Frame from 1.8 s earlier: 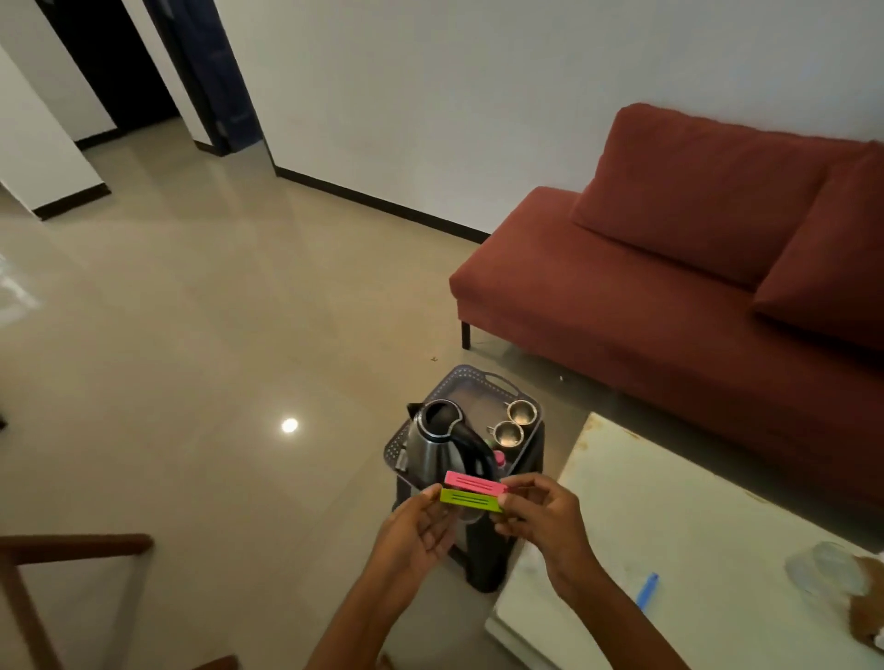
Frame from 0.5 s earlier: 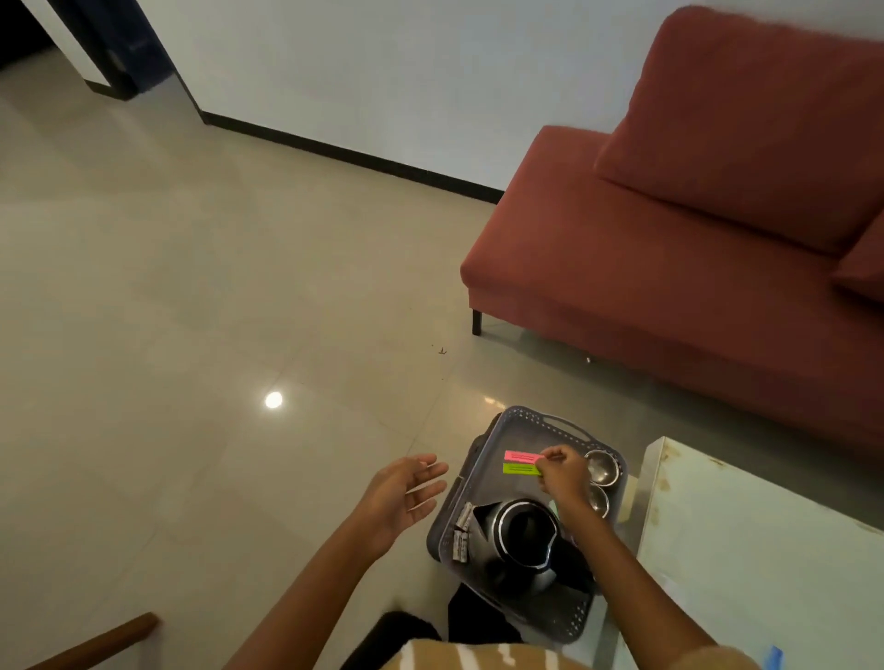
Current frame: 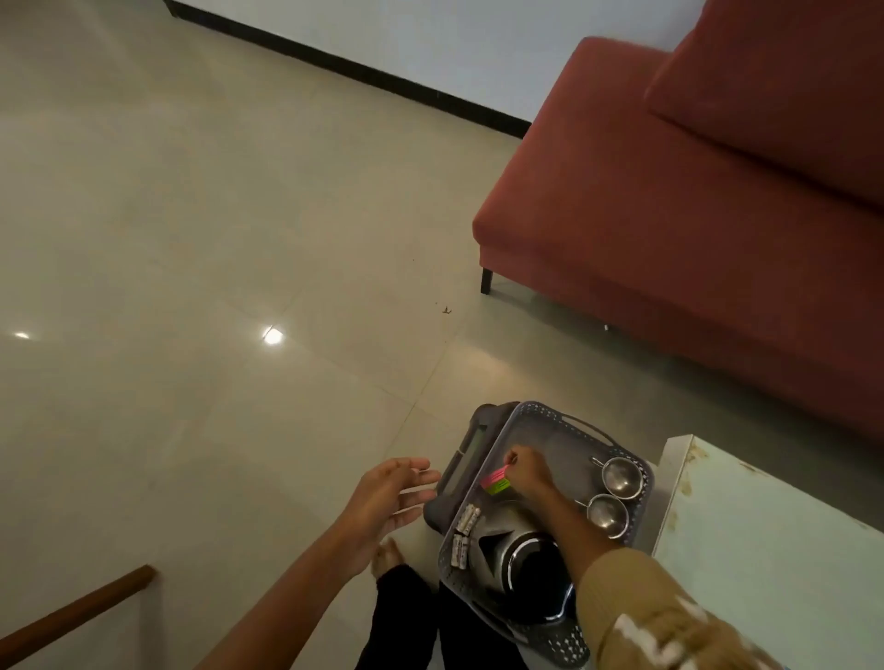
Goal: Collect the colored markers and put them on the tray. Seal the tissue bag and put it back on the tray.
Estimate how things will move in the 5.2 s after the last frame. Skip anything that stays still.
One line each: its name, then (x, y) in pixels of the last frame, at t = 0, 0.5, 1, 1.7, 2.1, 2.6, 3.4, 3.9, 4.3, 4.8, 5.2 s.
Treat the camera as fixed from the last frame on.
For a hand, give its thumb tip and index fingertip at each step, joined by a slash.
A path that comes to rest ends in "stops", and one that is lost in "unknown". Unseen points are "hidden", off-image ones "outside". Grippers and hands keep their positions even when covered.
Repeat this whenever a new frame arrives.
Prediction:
pink and green markers: (497, 481) (492, 481) (490, 488) (493, 502) (493, 502) hidden hidden hidden hidden hidden hidden
clear zip bag of tissues with blue seal: (714, 652) (714, 652) (714, 652) (714, 652) (714, 652) (714, 652) (690, 669) outside outside outside outside
left hand: (413, 472)/(430, 466) (416, 480)/(431, 475) (415, 497)/(431, 491) (424, 522)/(443, 513) (465, 668)/outside outside outside outside outside outside outside
right hand: (514, 472)/(503, 469) (501, 463)/(498, 467) (504, 471)/(501, 475) (532, 491)/(520, 482) (588, 648)/(578, 645) outside outside outside outside outside outside

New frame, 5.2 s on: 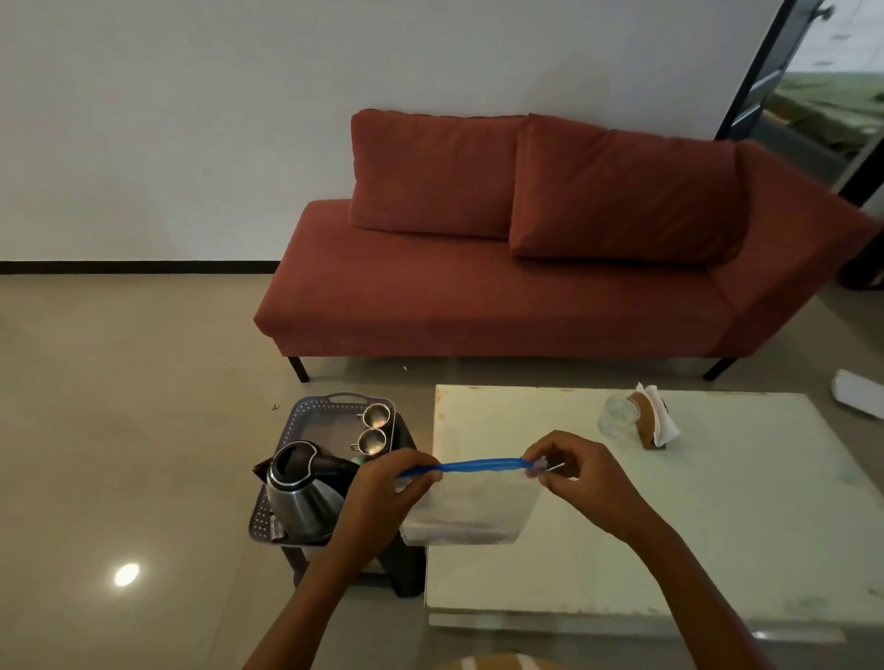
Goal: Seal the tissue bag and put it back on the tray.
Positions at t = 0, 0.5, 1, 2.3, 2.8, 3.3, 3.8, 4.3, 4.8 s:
clear zip bag of tissues with blue seal: (470, 503) (516, 513) (511, 505) (486, 432) (478, 408) (493, 455) (490, 466) (490, 461) (487, 452)
left hand: (437, 474)/(443, 462) (505, 468)/(499, 434) (510, 450)/(501, 446) (420, 374)/(430, 380) (397, 345)/(427, 349) (449, 456)/(448, 426) (428, 437)/(430, 448) (434, 431)/(443, 420) (447, 445)/(429, 413)
right hand: (530, 471)/(525, 461) (520, 456)/(518, 451) (525, 448)/(527, 448) (574, 406)/(567, 390) (534, 448)/(526, 445) (559, 426)/(538, 427) (555, 426)/(559, 421) (567, 416)/(552, 416) (536, 441)/(537, 409)

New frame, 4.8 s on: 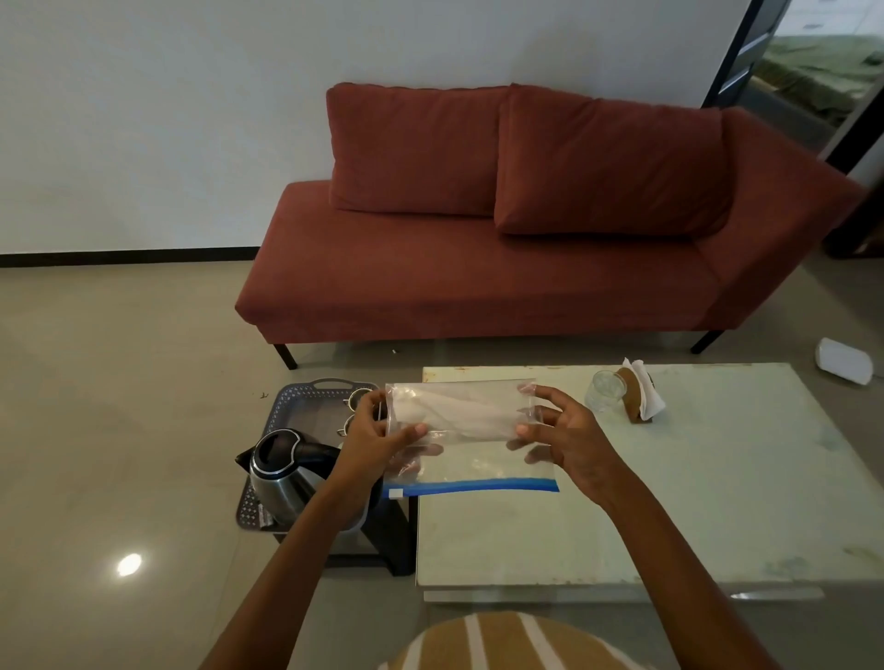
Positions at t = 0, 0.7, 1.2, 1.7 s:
clear zip bag of tissues with blue seal: (467, 434) (493, 423) (439, 403) (316, 351)
left hand: (423, 428)/(406, 396) (420, 414)/(436, 410) (411, 427)/(385, 407) (240, 389)/(240, 387)
right hand: (515, 421)/(516, 388) (552, 394)/(543, 392) (484, 375)/(479, 352) (349, 330)/(336, 312)

